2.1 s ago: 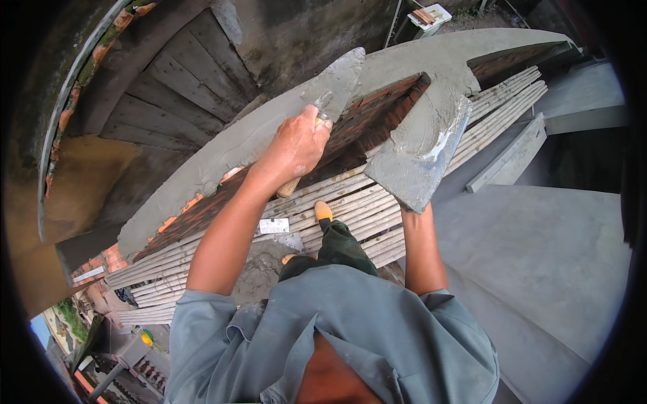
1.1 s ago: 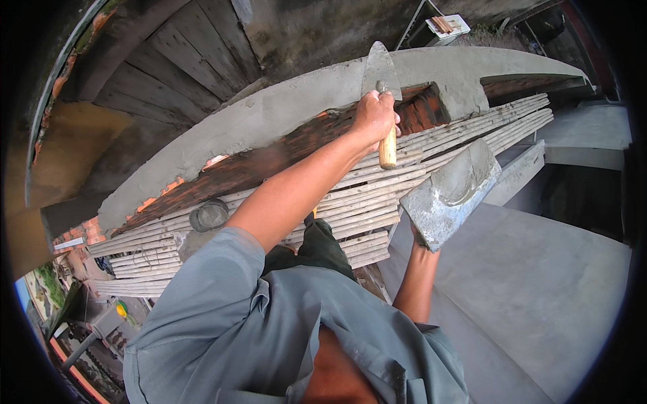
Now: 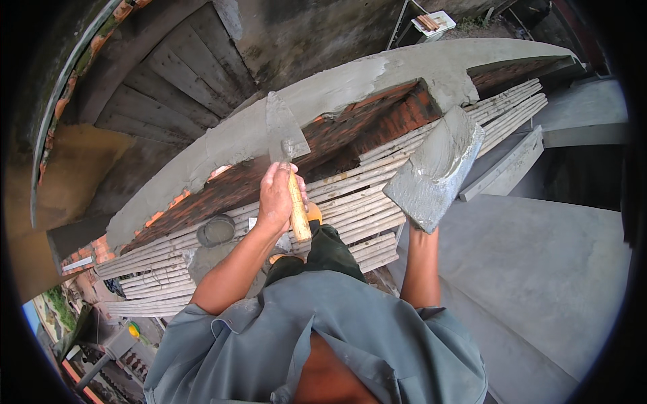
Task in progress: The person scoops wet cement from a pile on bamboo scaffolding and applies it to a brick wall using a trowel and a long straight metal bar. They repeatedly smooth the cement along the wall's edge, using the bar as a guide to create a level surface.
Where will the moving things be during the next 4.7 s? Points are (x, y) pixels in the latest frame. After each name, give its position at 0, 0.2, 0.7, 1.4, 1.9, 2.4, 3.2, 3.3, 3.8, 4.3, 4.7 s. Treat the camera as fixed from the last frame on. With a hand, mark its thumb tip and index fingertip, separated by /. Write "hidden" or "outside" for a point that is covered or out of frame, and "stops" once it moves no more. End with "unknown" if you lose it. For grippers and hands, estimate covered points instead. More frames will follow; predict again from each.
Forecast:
pointed trowel with wooden handle: (287, 144) (352, 100) (421, 85) (348, 83) (374, 57) (405, 70) (339, 121) (358, 108) (413, 70) (359, 96) (284, 123)
left hand: (285, 166)/(295, 170) (352, 111)/(358, 120) (403, 86)/(410, 101) (319, 121)/(308, 110) (376, 81)/(367, 76) (421, 87)/(418, 93) (346, 137)/(354, 145) (361, 122)/(369, 131) (438, 86)/(435, 87) (385, 110)/(381, 110) (308, 150)/(305, 150)

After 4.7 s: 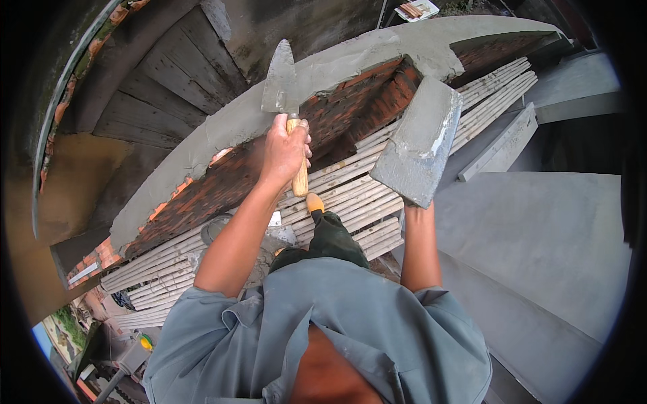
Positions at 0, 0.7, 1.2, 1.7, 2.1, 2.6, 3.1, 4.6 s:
pointed trowel with wooden handle: (281, 101) (335, 147) (321, 135) (355, 47) (394, 51) (289, 113) (177, 203) (175, 347)
rectangular plastering float: hidden (415, 54) (456, 23) (479, 129) (468, 142) (454, 124) (381, 89) (159, 306)
left hand: (306, 124)/(302, 125) (331, 170)/(336, 182) (308, 165)/(316, 173) (352, 86)/(343, 80) (409, 65)/(404, 72) (303, 123)/(306, 132) (184, 209)/(191, 214) (182, 339)/(185, 338)

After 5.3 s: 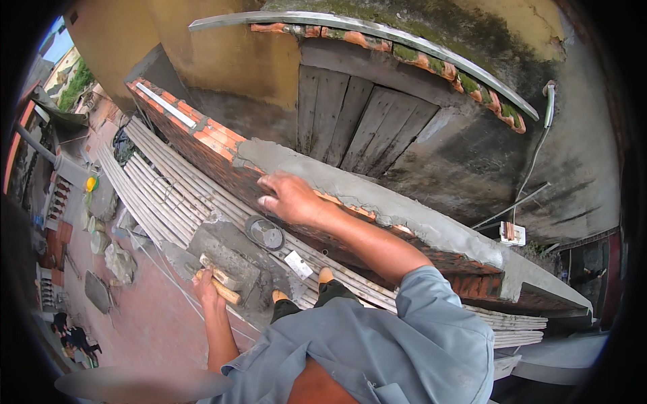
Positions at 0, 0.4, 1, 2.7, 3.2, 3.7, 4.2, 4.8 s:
pointed trowel with wooden handle: (188, 267) (176, 314) (197, 361) (190, 337) (193, 337) (212, 308) (230, 298) (240, 295)
rectangular plastering float: (222, 270) (203, 307) (221, 347) (214, 318) (217, 320) (233, 299) (246, 291) (244, 297)
long straight metal bar: (399, 36) (391, 34) (385, 31) hidden (165, 203) (191, 234) (241, 231) (261, 228)
left hand: (209, 267)/(206, 268) (191, 305)/(188, 306) (208, 349)/(206, 351) (202, 327)/(199, 328) (206, 327)/(204, 329) (225, 302)/(222, 304) (237, 294)/(233, 298) (246, 294)/(244, 298)
right hand: (266, 201)/(265, 181) (411, 57)/(418, 43) (408, 41)/(412, 28) unknown

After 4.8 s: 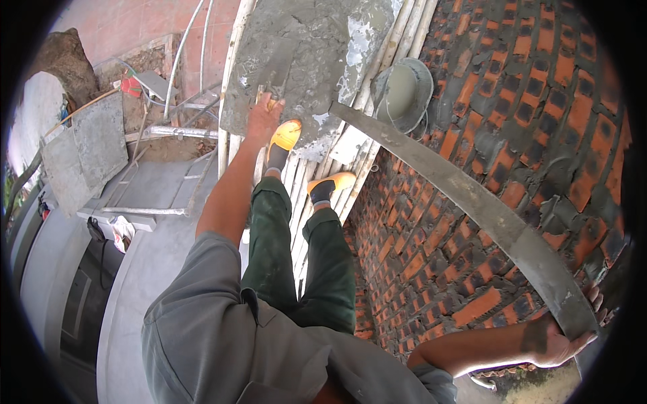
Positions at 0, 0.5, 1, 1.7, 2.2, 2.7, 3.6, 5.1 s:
pointed trowel with wooden handle: (273, 89) (332, 123) (448, 229) (488, 286) outside hidden hidden (497, 371)
long straight metal bar: (480, 205) (480, 214) (555, 287) hidden hidden hidden hidden hidden
left hand: (282, 102)/(268, 95) (330, 132)/(320, 150) (423, 256)/(400, 268) (469, 302)/(442, 311) outside unknown

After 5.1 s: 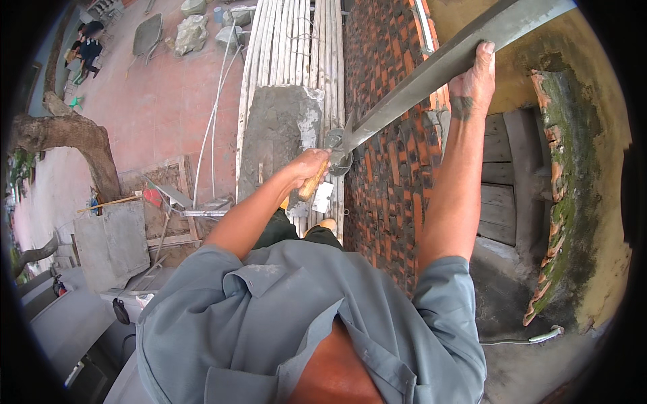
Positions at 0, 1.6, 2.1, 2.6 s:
pointed trowel with wooden handle: (339, 147) (251, 150) (322, 126) (337, 131)
left hand: (332, 150)/(331, 163) (258, 157)/(254, 165) (300, 144)/(292, 145) (321, 148)/(310, 149)

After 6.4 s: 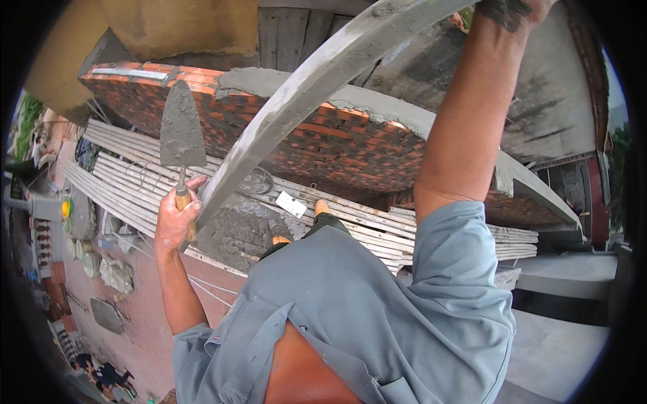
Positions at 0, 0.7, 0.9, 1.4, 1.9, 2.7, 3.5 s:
pointed trowel with wooden handle: (183, 151) (260, 90) (279, 84) (289, 125) (291, 87) (301, 75) (297, 76)
long straight metal bar: (308, 86) (436, 118) (422, 129) (391, 150) (394, 126) (377, 114) (382, 119)
left hand: (202, 204)/(198, 193) (248, 148)/(247, 127) (261, 136)/(263, 112) (261, 147)/(262, 131) (260, 116)/(267, 94) (274, 99)/(276, 83) (270, 100)/(275, 80)

